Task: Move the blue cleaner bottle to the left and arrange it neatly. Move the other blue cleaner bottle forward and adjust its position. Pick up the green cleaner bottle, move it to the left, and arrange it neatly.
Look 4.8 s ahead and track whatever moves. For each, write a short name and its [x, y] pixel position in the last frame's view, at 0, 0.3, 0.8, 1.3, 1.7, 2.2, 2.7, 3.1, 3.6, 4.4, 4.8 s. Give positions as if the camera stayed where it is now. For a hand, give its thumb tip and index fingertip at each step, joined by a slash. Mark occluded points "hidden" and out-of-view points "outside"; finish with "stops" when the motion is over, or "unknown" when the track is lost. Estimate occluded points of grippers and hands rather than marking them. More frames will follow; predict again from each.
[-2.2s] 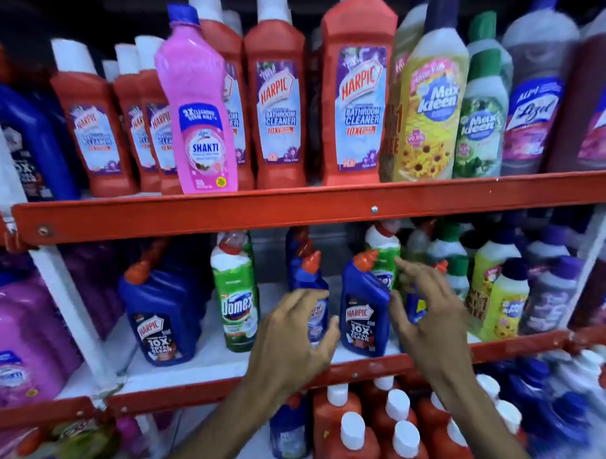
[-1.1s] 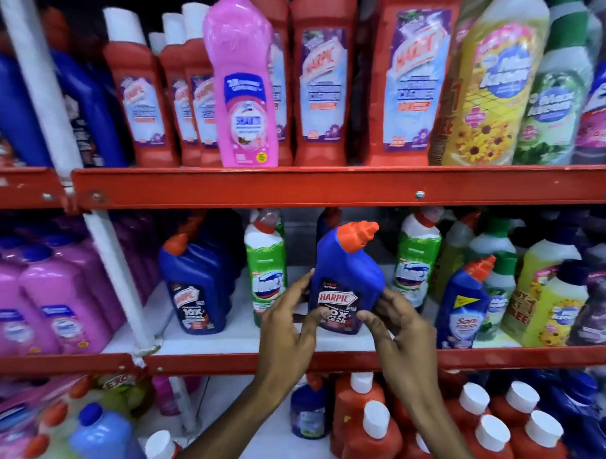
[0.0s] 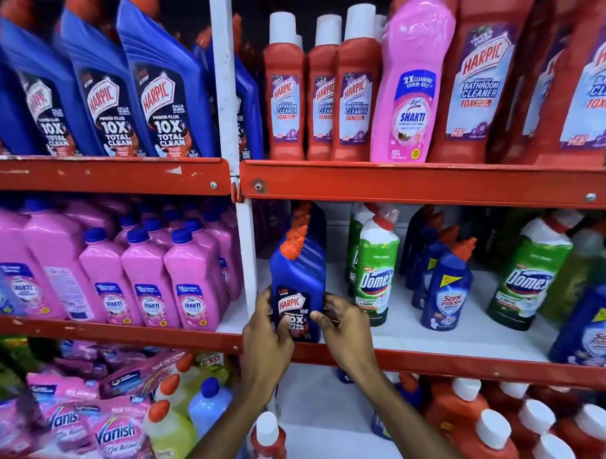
blue Sani Fresh bottle with orange cap: [585, 326] [585, 326] [585, 326] [585, 326] [584, 319] [507, 302] [459, 304] stops
green and white Domex bottle: [530, 273] [530, 273] [530, 273] [530, 273] [530, 273] [530, 273] [530, 273] [530, 273] [530, 273] [595, 285] [589, 282]
left hand: [284, 321]/[278, 288] [298, 315]/[281, 283] [466, 336]/[460, 286] [569, 360]/[556, 309] [587, 344]/[576, 320] [503, 322]/[495, 294] [453, 323]/[446, 300] [455, 327]/[447, 301] [550, 313]/[552, 287] [556, 312]/[566, 282] [534, 323]/[522, 283]
right hand: [314, 314]/[316, 296] [335, 312]/[343, 278] [496, 339]/[508, 292] outside outside [532, 328]/[533, 303] [477, 326]/[476, 306] [478, 329]/[480, 305] [560, 310]/[563, 292] [591, 320]/[604, 290] [575, 337]/[592, 295]

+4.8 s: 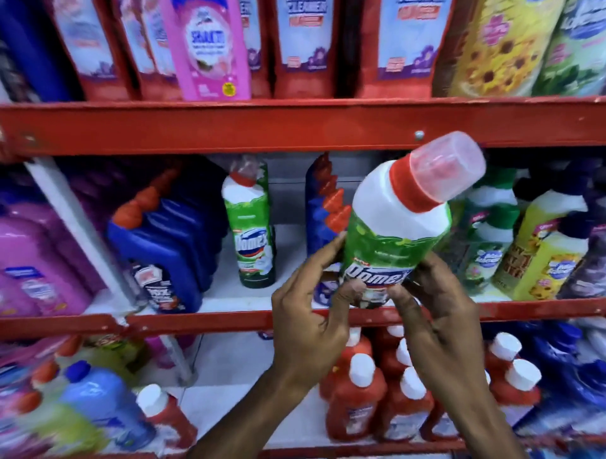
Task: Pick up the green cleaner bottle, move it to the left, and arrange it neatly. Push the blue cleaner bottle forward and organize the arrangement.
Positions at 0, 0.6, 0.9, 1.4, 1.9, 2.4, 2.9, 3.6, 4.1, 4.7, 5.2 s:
green and white Domex bottle: [396, 230] [239, 243] [247, 244] [251, 243] [252, 243] [250, 243] [245, 245] stops
left hand: [354, 276]/[339, 236] [231, 272]/[223, 244] [238, 271]/[230, 246] [245, 277]/[239, 259] [246, 285]/[238, 261] [247, 284]/[236, 261] [294, 286]/[296, 267] [317, 258]/[323, 249] [313, 274]/[293, 249] [118, 298]/[111, 276] [136, 280]/[142, 267]
right hand: [392, 286]/[401, 243] [258, 276]/[253, 244] [263, 271]/[263, 244] [268, 265]/[271, 253] [264, 266]/[265, 257] [262, 261]/[266, 250] [361, 286]/[342, 278] [359, 250]/[330, 248] [375, 267]/[377, 243] [189, 291]/[189, 269] [171, 275]/[197, 256]

